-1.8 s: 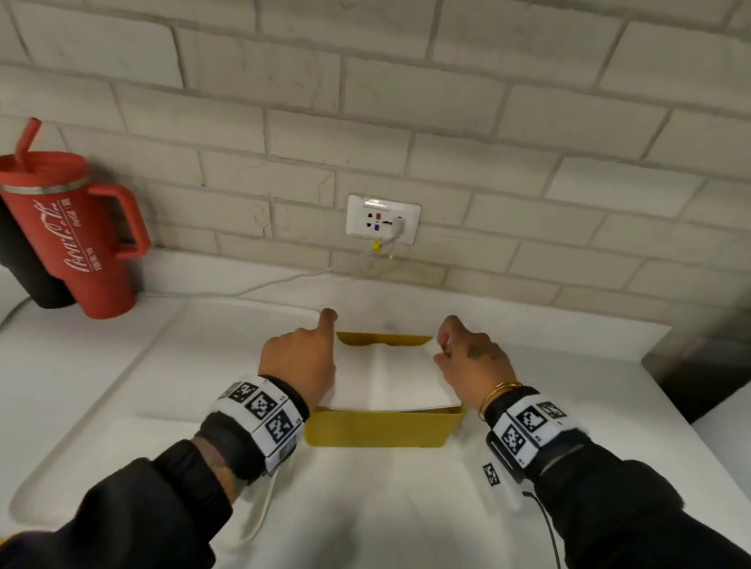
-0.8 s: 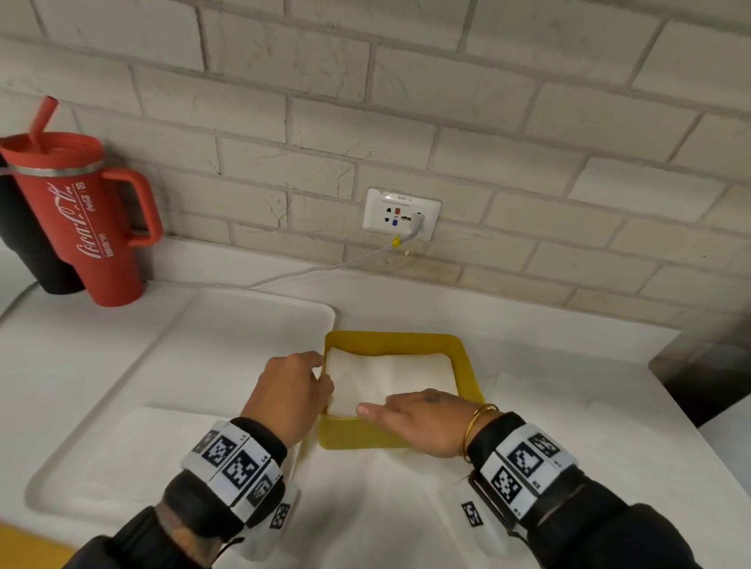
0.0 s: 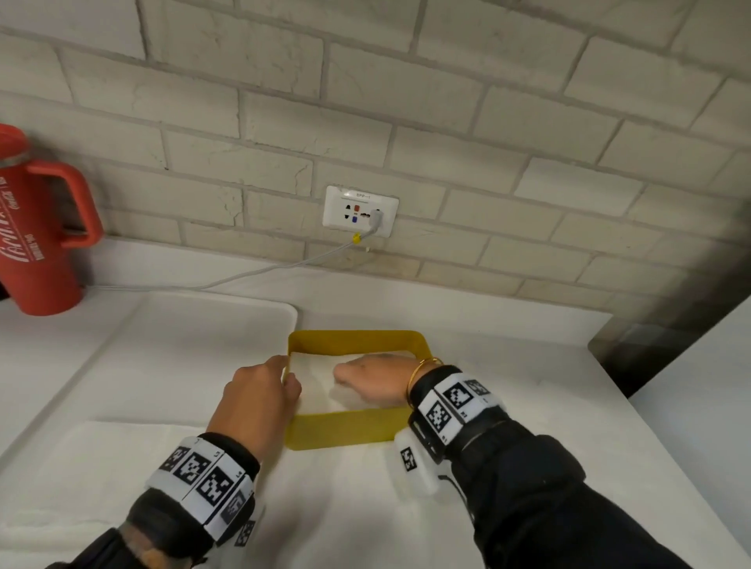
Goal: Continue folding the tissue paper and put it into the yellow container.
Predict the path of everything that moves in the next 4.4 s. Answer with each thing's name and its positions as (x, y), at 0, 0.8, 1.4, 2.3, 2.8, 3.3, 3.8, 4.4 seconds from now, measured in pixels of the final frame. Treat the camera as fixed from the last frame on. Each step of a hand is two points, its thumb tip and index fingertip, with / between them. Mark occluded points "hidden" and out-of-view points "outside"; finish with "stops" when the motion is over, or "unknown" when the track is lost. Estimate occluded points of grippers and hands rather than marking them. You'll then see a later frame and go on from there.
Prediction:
folded white tissue paper: (329, 381) (363, 376) stops
left hand: (290, 373)/(291, 367) (388, 541)/(379, 515) outside outside outside outside/(459, 522) outside/(523, 554) outside
right hand: (339, 373)/(354, 392) (519, 538)/(515, 519) outside outside outside (596, 499)/(575, 503) (626, 567)/(607, 495) outside/(538, 559)

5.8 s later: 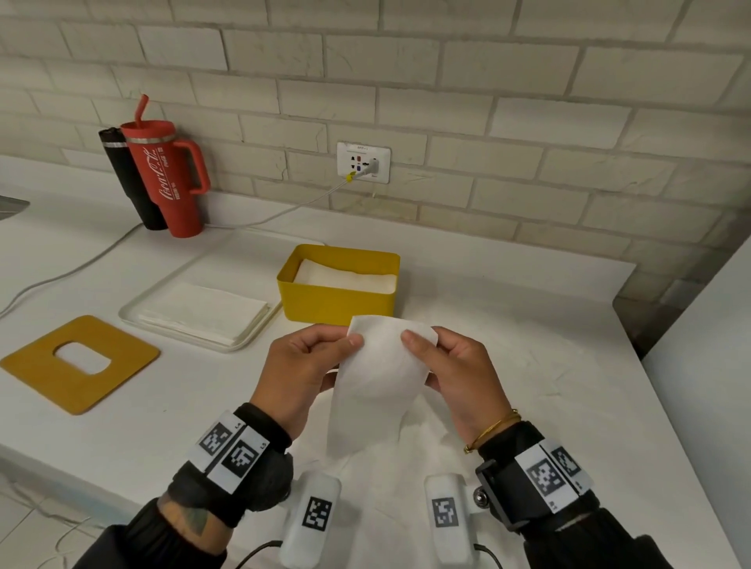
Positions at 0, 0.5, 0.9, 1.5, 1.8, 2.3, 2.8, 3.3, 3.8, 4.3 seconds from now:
white tissue paper: (375, 381) (377, 376) (382, 377) (390, 390) (413, 372) (402, 335) (334, 372) (320, 381) (371, 424) (337, 401)
white tissue paper: hidden hidden hidden hidden hidden (445, 431) (449, 434) (422, 324) (434, 367) (430, 391)
left hand: (358, 340)/(359, 341) (357, 328)/(354, 324) (346, 306)/(361, 321) (385, 347)/(383, 354) (380, 372)/(384, 376) (410, 363)/(409, 316) (324, 339)/(334, 346) (307, 347)/(322, 356) (370, 368)/(371, 356) (362, 371)/(365, 337)
right hand: (407, 337)/(400, 339) (421, 328)/(415, 325) (418, 331)/(415, 329) (385, 345)/(389, 320) (413, 284)/(417, 289) (394, 291)/(398, 292) (442, 443)/(412, 394) (481, 290)/(472, 287) (478, 340)/(472, 344) (476, 378)/(469, 354)

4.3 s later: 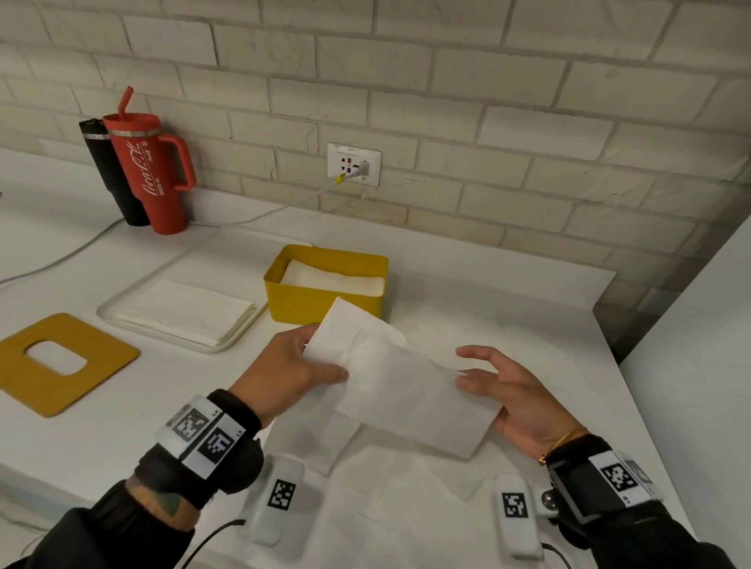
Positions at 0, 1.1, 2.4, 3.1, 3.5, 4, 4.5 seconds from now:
white tissue paper: (323, 405) (314, 380) (366, 375) (355, 370) (317, 386) (313, 391) (316, 397)
white tissue paper: (417, 395) (425, 373) hidden hidden hidden hidden hidden
white tissue paper: hidden hidden hidden hidden hidden (456, 395) (448, 379)
left hand: (349, 375)/(352, 340) (314, 323)/(333, 337) (315, 321)/(353, 319) (320, 328)/(352, 329) (305, 347)/(314, 324) (286, 350)/(304, 331) (290, 352)/(305, 334)
right hand: (462, 382)/(455, 358) (436, 356)/(443, 355) (386, 335)/(377, 351) (362, 377)/(361, 365) (357, 439)/(362, 436) (504, 420)/(456, 394) (464, 377)/(458, 384)

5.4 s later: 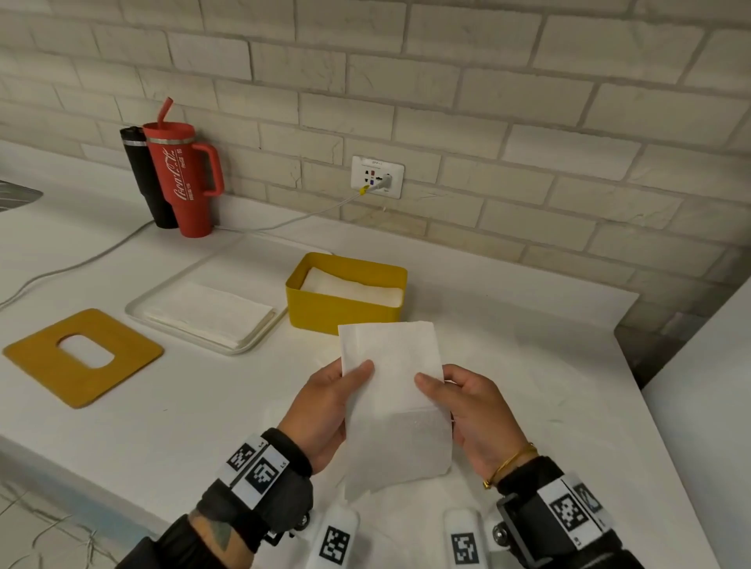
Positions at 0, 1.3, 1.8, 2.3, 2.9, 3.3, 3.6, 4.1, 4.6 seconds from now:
white tissue paper: (395, 411) (387, 404) (365, 397) (348, 403) (346, 411) (347, 420) (362, 448) (376, 427) (368, 413)
white tissue paper: hidden hidden hidden (486, 414) (470, 395) (466, 367) (413, 365) (378, 421) hidden
left hand: (369, 361)/(385, 356) (366, 350)/(389, 354) (355, 351)/(367, 333) (333, 358)/(344, 338) (332, 365)/(343, 348) (334, 369)/(343, 357) (347, 366)/(363, 360) (332, 360)/(362, 368) (316, 351)/(359, 353)
right hand: (421, 375)/(415, 379) (402, 376)/(409, 368) (369, 448)/(368, 417) (496, 436)/(478, 398) (503, 391)/(484, 386) (472, 374)/(481, 379) (445, 350)/(440, 326) (400, 401)/(401, 395) (389, 396)/(386, 394)

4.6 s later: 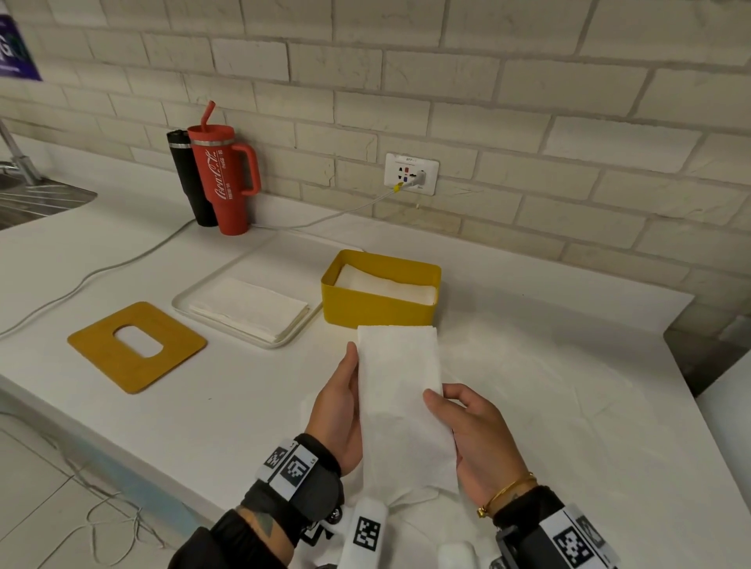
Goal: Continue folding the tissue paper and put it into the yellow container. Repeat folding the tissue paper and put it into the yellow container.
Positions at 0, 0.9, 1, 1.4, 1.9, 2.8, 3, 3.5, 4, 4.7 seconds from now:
white tissue paper: (405, 411) (397, 398) (402, 408) (357, 419) (304, 317) (324, 320) (350, 276) (382, 290) (371, 287) (351, 297)
left hand: (353, 347)/(396, 350) (371, 341)/(398, 342) (378, 348)/(403, 350) (360, 415)/(362, 366) (270, 321)/(277, 294) (322, 262)/(320, 259) (317, 231)/(313, 235) (336, 262)/(338, 265) (342, 254)/(337, 234) (331, 269)/(329, 283)
right hand: (426, 394)/(423, 392) (420, 385)/(429, 367) (413, 380)/(417, 363) (363, 360)/(353, 357) (314, 277)/(310, 272) (323, 294)/(327, 287) (376, 291)/(377, 283) (420, 278)/(434, 267) (394, 268)/(411, 273) (338, 267)/(337, 281)

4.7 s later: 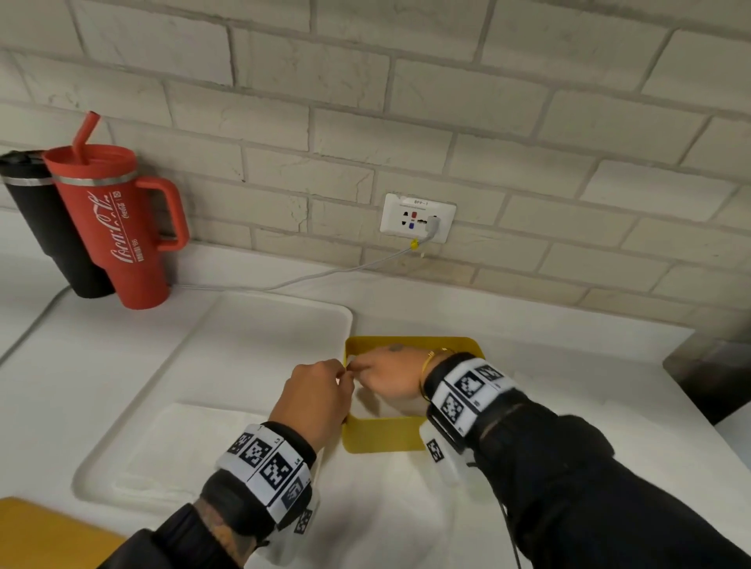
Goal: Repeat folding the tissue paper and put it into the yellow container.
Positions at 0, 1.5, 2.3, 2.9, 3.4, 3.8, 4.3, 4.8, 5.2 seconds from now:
white tissue paper: (381, 405) (414, 383) stops
white tissue paper: hidden outside outside outside (543, 535) (538, 558) (507, 554) (452, 537) (445, 550)
left hand: (348, 371)/(347, 391) outside outside outside outside/(545, 534) (549, 561)/(531, 552) (556, 549)/(564, 531) (466, 520)/(482, 492) (461, 529)/(465, 497)
right hand: (363, 372)/(356, 383) outside outside outside (581, 544)/(557, 520) (579, 536)/(554, 539) outside/(534, 559) (699, 554)/(648, 518) (639, 539)/(608, 525)

